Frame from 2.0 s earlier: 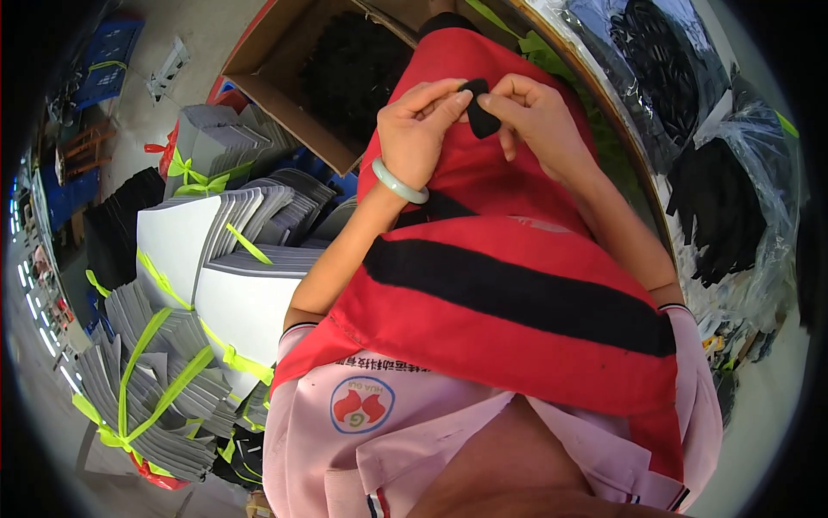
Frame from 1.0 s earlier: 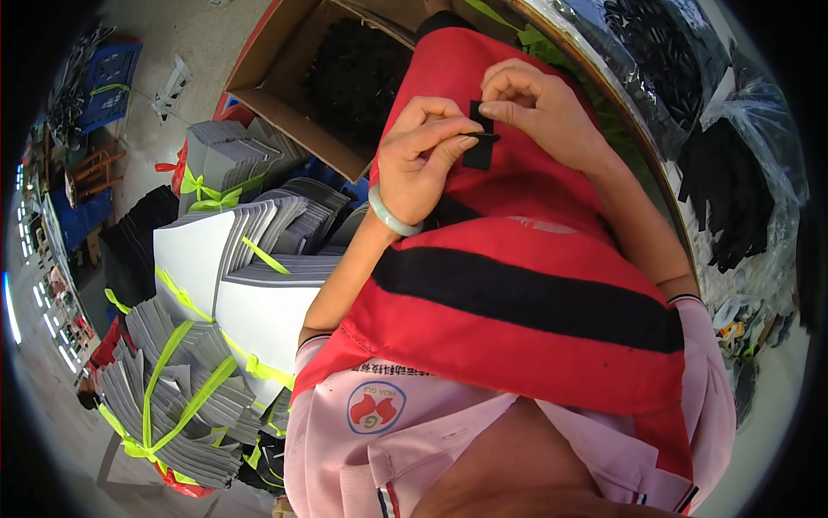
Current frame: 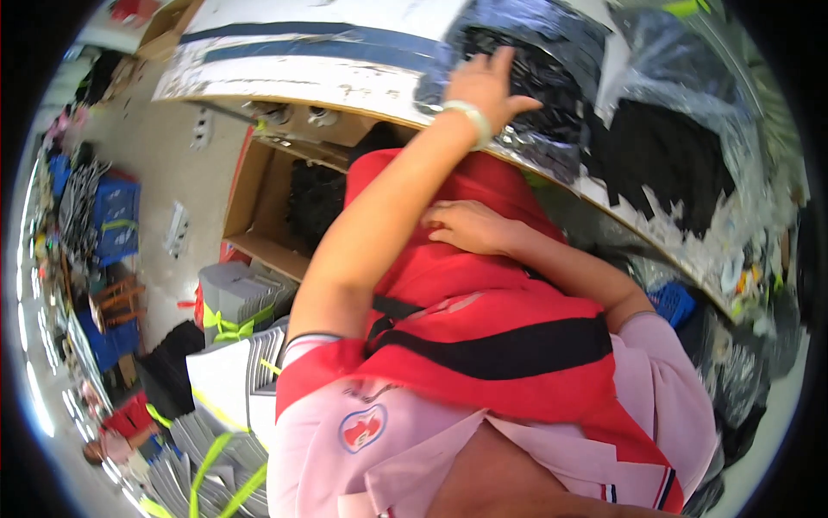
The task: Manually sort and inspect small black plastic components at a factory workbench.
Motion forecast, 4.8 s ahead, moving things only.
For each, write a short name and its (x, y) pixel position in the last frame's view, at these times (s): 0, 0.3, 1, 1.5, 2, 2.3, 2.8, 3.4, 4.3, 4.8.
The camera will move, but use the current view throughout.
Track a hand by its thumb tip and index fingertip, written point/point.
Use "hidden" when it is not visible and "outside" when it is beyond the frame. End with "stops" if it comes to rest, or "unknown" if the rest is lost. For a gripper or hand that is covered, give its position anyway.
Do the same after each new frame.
handful of black plastic buckles: hidden hidden (488, 138) (447, 197) (428, 222) (429, 230) (434, 244) (438, 238) (404, 223) (404, 238)
black webbing strap: hidden hidden hidden hidden hidden hidden hidden hidden (460, 222) (431, 207)
left hand: (529, 102)/(507, 61) (549, 100)/(544, 88) (502, 113)/(504, 120) (455, 187)/(462, 173) (424, 190)/(439, 199) (420, 197)/(436, 202) (438, 220)/(451, 227) (451, 211)/(456, 215) (427, 209)/(427, 195) (408, 201)/(417, 200)
right hand: (436, 239)/(430, 229) (467, 231)/(458, 223) (498, 160)/(489, 156) (462, 172)/(455, 173) (455, 181)/(445, 178) (459, 193)/(448, 190) (497, 217)/(486, 210) (638, 126)/(636, 114) (447, 189)/(435, 201) (436, 207)/(430, 199)

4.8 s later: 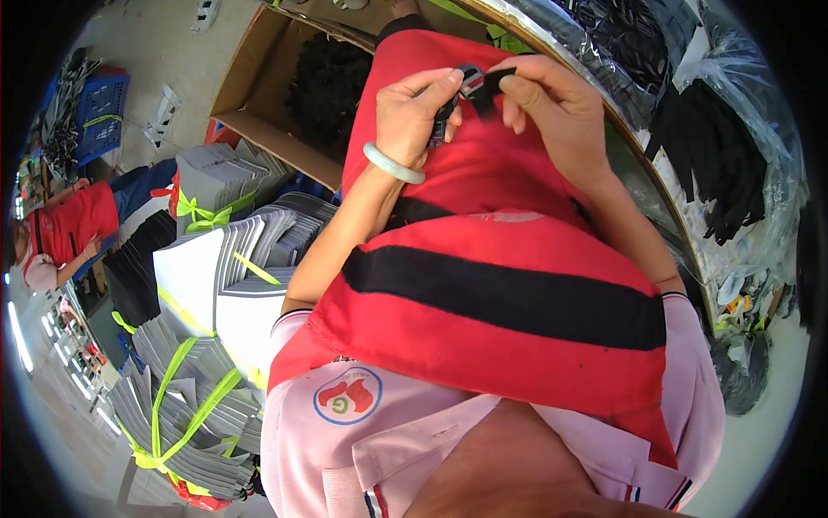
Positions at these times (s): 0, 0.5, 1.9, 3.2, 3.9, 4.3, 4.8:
handful of black plastic buckles: (441, 119) (426, 106) (402, 137) (419, 127) (458, 110) (442, 113) (444, 116)
black webbing strap: hidden hidden hidden (660, 141) (548, 160) (526, 145) (526, 133)
left hand: (458, 75)/(467, 80) (463, 92)/(466, 77) (406, 98)/(413, 79) (419, 89)/(443, 99) (486, 109)/(487, 112) (475, 109)/(476, 99) (474, 110)/(473, 96)
right hand: (504, 86)/(494, 76) (489, 84)/(486, 94) (419, 119)/(416, 119) (673, 151)/(667, 132) (540, 114)/(536, 119) (502, 100)/(495, 118) (502, 93)/(499, 110)

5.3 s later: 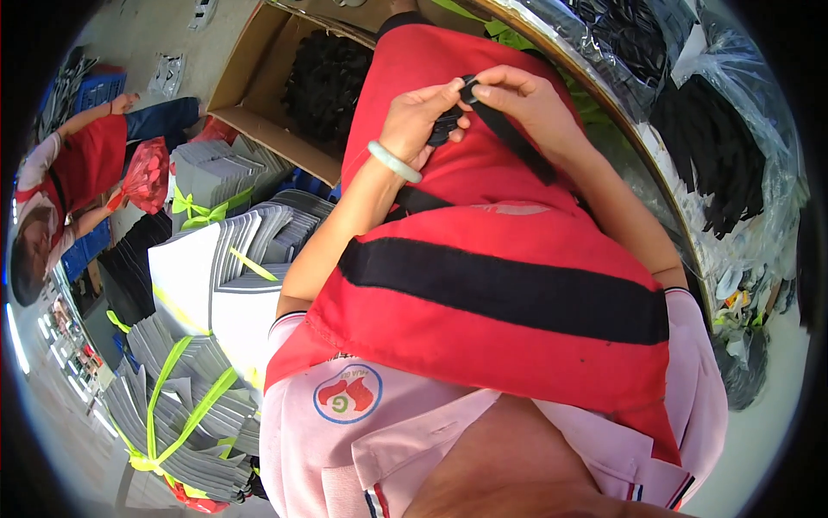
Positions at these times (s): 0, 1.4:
black webbing strap: (510, 133) (478, 100)
left hand: (459, 85)/(472, 88) (471, 129)/(478, 119)
right hand: (480, 87)/(473, 83) (494, 77)/(489, 81)

